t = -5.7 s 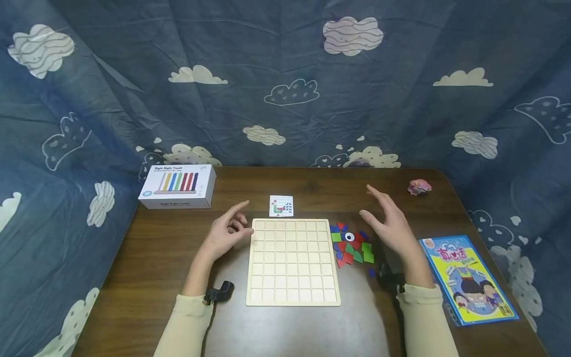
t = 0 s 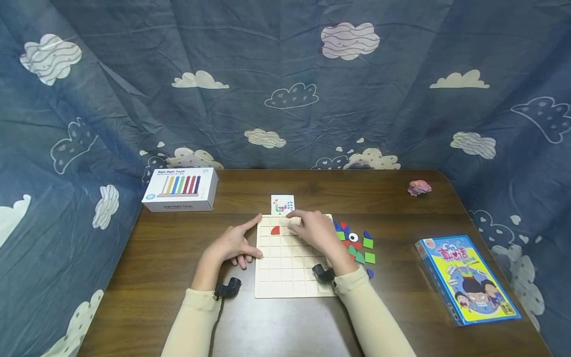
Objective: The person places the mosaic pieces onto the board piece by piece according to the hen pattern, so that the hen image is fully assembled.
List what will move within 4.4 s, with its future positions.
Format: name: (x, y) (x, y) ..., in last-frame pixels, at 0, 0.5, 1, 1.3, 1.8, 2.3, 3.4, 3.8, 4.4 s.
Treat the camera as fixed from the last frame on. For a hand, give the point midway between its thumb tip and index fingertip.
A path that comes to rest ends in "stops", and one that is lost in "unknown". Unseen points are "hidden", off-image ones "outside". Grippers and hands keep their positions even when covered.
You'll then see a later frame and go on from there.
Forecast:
white eye piece: (353, 237) (353, 237) (353, 237) (353, 237) (353, 238) (352, 238) (354, 234) (337, 222) (275, 239)
right hand: (297, 221) (361, 214) (362, 233) (360, 234) (360, 235) (360, 236) (361, 232) (344, 224) (283, 237)

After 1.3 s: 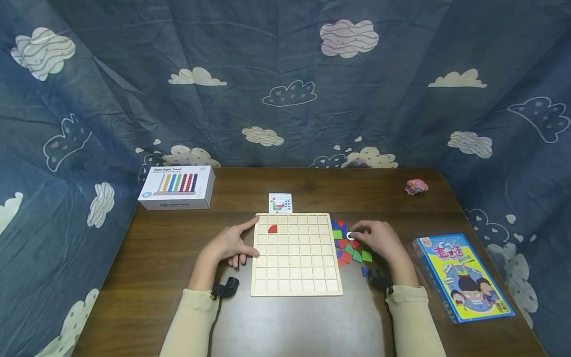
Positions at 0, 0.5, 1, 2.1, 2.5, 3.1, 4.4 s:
white eye piece: (351, 236) (350, 236) (350, 237) (351, 232) (335, 221) (273, 238) (273, 238)
right hand: (358, 232) (358, 233) (357, 235) (359, 230) (342, 222) (281, 236) (281, 236)

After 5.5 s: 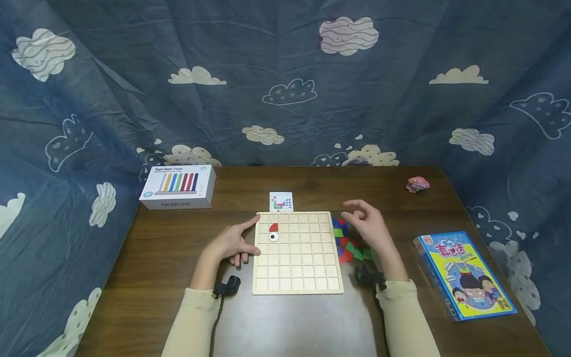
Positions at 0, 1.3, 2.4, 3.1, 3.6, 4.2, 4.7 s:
red triangle piece: (342, 221) (343, 221) (277, 223) (263, 238) stops
right hand: (349, 209) (353, 220) (287, 222) (272, 236) (272, 235) (275, 232) (331, 219)

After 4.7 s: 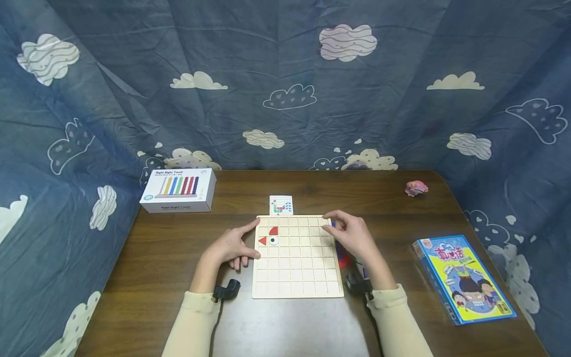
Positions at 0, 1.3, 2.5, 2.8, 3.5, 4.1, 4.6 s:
light green square piece: hidden (339, 234) (288, 239) (276, 250) stops
right hand: (330, 222) (349, 233) (301, 239) (287, 248) stops

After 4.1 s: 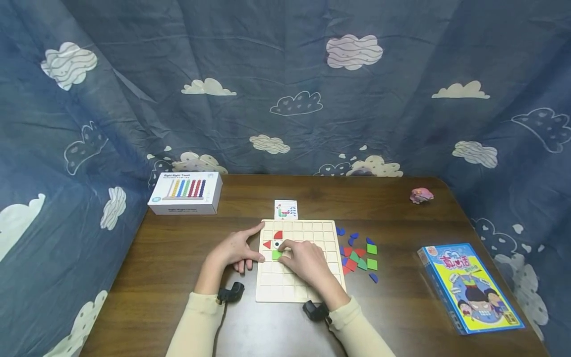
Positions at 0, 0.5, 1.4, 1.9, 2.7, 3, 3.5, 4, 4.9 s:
light green square piece: (372, 249) (372, 249) (372, 249) (372, 249) (371, 251) (371, 252) (372, 250) (327, 244) (279, 266)
right hand: (288, 254) (287, 253) (292, 249) (373, 232) (380, 249) (380, 250) (379, 250) (337, 245) (289, 266)

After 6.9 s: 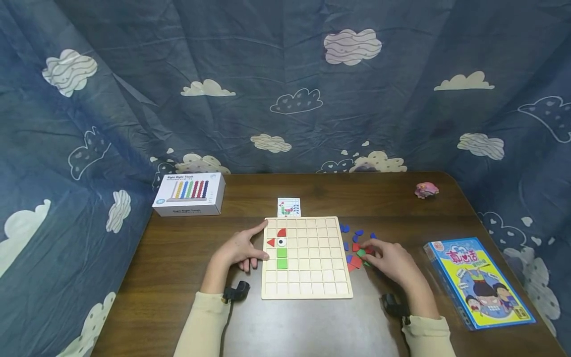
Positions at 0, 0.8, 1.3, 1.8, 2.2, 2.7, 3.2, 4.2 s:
dark green quarter-circle piece: (361, 253) (359, 248) (358, 246) (356, 242) (356, 242) (356, 242) (304, 260) (282, 275)
right hand: (368, 251) (368, 245) (366, 244) (363, 244) (367, 243) (365, 242) (314, 260) (293, 273)

